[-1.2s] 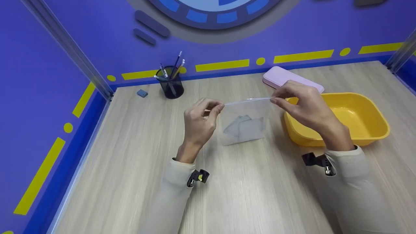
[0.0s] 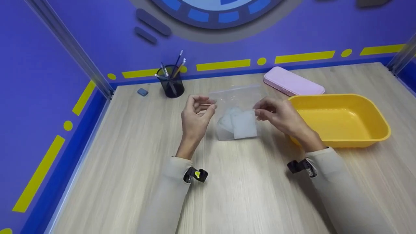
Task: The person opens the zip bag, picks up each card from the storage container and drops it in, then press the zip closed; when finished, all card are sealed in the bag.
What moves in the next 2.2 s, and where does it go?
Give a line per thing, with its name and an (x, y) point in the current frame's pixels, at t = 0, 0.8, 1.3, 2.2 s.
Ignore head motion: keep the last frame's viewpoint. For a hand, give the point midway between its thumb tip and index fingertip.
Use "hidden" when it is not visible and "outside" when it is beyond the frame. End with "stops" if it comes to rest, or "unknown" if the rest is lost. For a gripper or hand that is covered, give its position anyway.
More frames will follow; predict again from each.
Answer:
left hand: (214, 105) (217, 110) (218, 117) (220, 121)

